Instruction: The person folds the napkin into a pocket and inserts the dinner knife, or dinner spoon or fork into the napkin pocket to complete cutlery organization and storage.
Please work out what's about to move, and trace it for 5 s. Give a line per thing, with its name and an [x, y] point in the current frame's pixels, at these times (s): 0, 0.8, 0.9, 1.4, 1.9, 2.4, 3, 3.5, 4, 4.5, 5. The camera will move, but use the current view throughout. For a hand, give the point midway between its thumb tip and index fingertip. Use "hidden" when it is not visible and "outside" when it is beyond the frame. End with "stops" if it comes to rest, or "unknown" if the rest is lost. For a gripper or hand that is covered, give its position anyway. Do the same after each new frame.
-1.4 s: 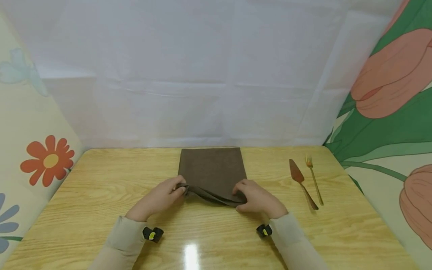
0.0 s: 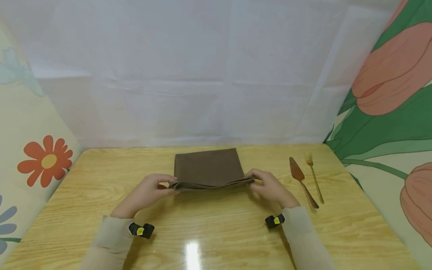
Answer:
brown cloth napkin: [209, 170] [209, 178] stops
left hand: [167, 188] [163, 185] [162, 187] [161, 186] [160, 188] [160, 186] [159, 187] [168, 186] [164, 180] stops
right hand: [231, 180] [230, 180] [231, 181] [230, 181] [230, 180] [229, 178] [230, 180] [226, 180] [228, 177] [226, 171] [225, 174]

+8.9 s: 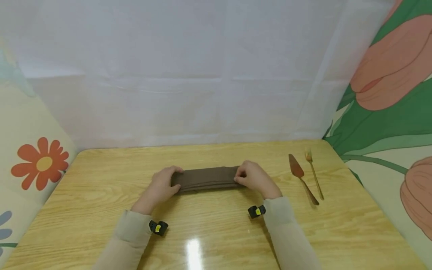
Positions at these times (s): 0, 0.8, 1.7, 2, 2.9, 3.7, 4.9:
left hand: [170, 178] [196, 186] [179, 188] [173, 187] [161, 185] [164, 188] [166, 180]
right hand: [220, 178] [204, 179] [208, 175] [215, 174] [210, 172] [184, 184] [178, 178]

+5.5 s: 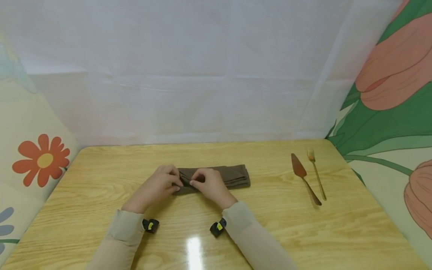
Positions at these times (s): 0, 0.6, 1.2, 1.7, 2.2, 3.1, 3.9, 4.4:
right hand: [177, 181] [177, 184] [177, 188] stops

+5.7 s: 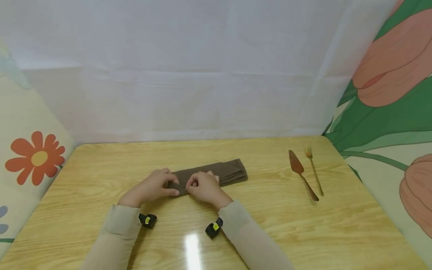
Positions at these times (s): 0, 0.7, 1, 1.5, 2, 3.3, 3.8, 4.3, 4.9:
left hand: [168, 188] [165, 188] [166, 187] [164, 182] [165, 185] [162, 183] [162, 183] [163, 180] [164, 176]
right hand: [173, 186] [172, 188] [172, 189] [175, 185] [211, 173] [219, 170] [220, 174] stops

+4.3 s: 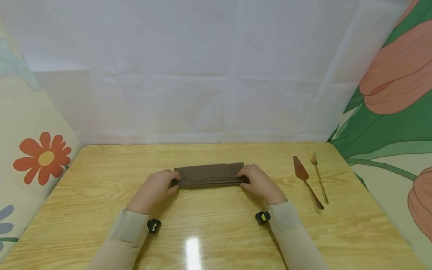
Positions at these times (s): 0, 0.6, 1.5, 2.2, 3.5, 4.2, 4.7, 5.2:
left hand: [166, 183] [167, 179] [166, 168] [163, 166] [168, 175] [171, 177] [178, 181] [181, 184]
right hand: [224, 180] [226, 178] [231, 167] [230, 162] [232, 169] [222, 182] [218, 175] [212, 174]

